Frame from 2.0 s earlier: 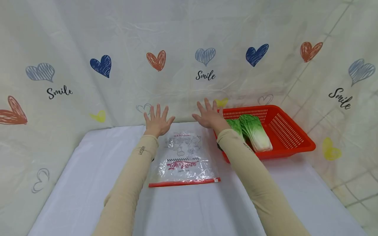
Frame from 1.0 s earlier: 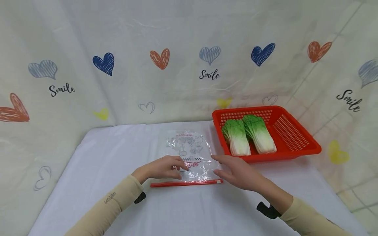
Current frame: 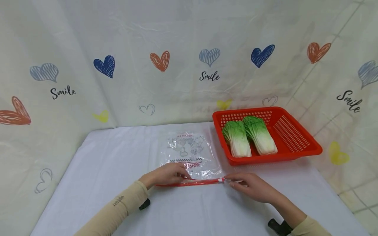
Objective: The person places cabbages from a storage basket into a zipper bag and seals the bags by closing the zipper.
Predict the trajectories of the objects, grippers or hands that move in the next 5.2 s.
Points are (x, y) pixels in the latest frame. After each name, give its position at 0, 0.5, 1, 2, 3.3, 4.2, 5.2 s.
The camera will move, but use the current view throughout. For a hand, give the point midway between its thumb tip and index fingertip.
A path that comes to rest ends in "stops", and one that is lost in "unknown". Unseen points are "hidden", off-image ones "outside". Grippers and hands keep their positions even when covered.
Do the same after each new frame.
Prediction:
clear zipper bag with red seal: (189, 159) (180, 150) (170, 143) (182, 140) (186, 133) (187, 135) (187, 136)
left hand: (192, 181) (187, 163) (188, 145) (192, 129) (186, 118) (188, 124) (190, 127)
right hand: (232, 183) (226, 173) (208, 161) (204, 138) (209, 132) (219, 119) (265, 106)

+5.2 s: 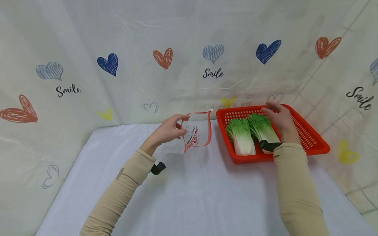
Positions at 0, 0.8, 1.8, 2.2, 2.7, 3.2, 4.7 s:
napa cabbage: (263, 132) (263, 133) (266, 128) (273, 115) (249, 100) (231, 101) (205, 113)
right hand: (270, 104) (266, 128) (270, 125) (278, 108) (260, 95) (240, 98) (210, 115)

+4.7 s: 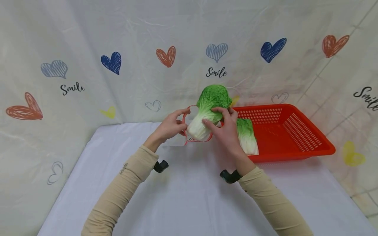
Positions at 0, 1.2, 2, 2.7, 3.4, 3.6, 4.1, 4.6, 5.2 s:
clear zipper bag with red seal: (187, 134) (189, 137) (192, 142) (190, 136) (191, 141) (189, 143) (189, 146) (190, 142) (189, 141)
napa cabbage: (208, 113) (199, 121) (200, 132) (195, 125) (195, 127) (193, 131) (192, 141) (188, 141) (186, 140)
left hand: (194, 117) (193, 114) (197, 120) (186, 109) (193, 111) (192, 114) (197, 114) (187, 108) (188, 106)
right hand: (213, 115) (205, 119) (198, 128) (215, 118) (199, 125) (196, 126) (193, 132) (210, 122) (209, 130)

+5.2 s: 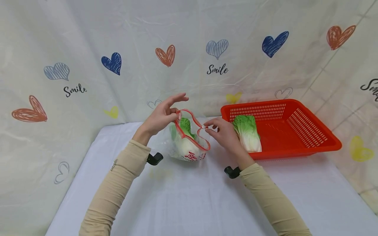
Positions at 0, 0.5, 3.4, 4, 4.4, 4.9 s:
clear zipper bag with red seal: (190, 140) (188, 140) (194, 114) stops
napa cabbage: (187, 139) (185, 140) (186, 124) stops
left hand: (188, 105) (189, 106) (157, 98) (157, 97) unknown
right hand: (210, 128) (209, 128) (231, 85) (236, 84) unknown

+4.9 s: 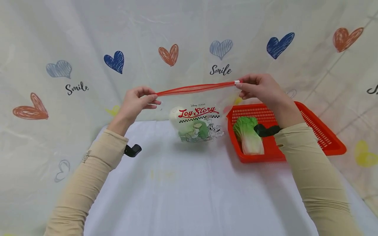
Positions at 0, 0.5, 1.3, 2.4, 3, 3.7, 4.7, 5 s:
clear zipper bag with red seal: (198, 114) (190, 107) (187, 137) (190, 132) (193, 134) stops
napa cabbage: (191, 125) (180, 110) (181, 141) stops
left hand: (161, 96) (159, 99) (177, 131) (194, 113) (198, 113) (193, 112) (196, 114) (195, 115)
right hand: (241, 85) (231, 94) (222, 120) (226, 111) (218, 125) (226, 128) (259, 120) (261, 131)

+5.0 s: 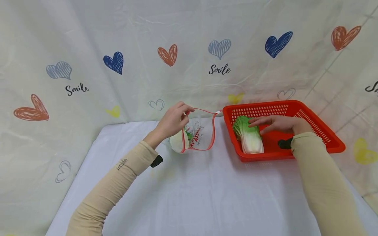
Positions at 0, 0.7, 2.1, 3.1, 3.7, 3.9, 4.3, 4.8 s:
napa cabbage: (249, 134) (250, 136) (249, 133) (253, 133) (254, 135) (253, 134) (251, 122) (241, 114)
right hand: (260, 130) (259, 138) (262, 120) (258, 124) (256, 136) (256, 135) (258, 121) (252, 111)

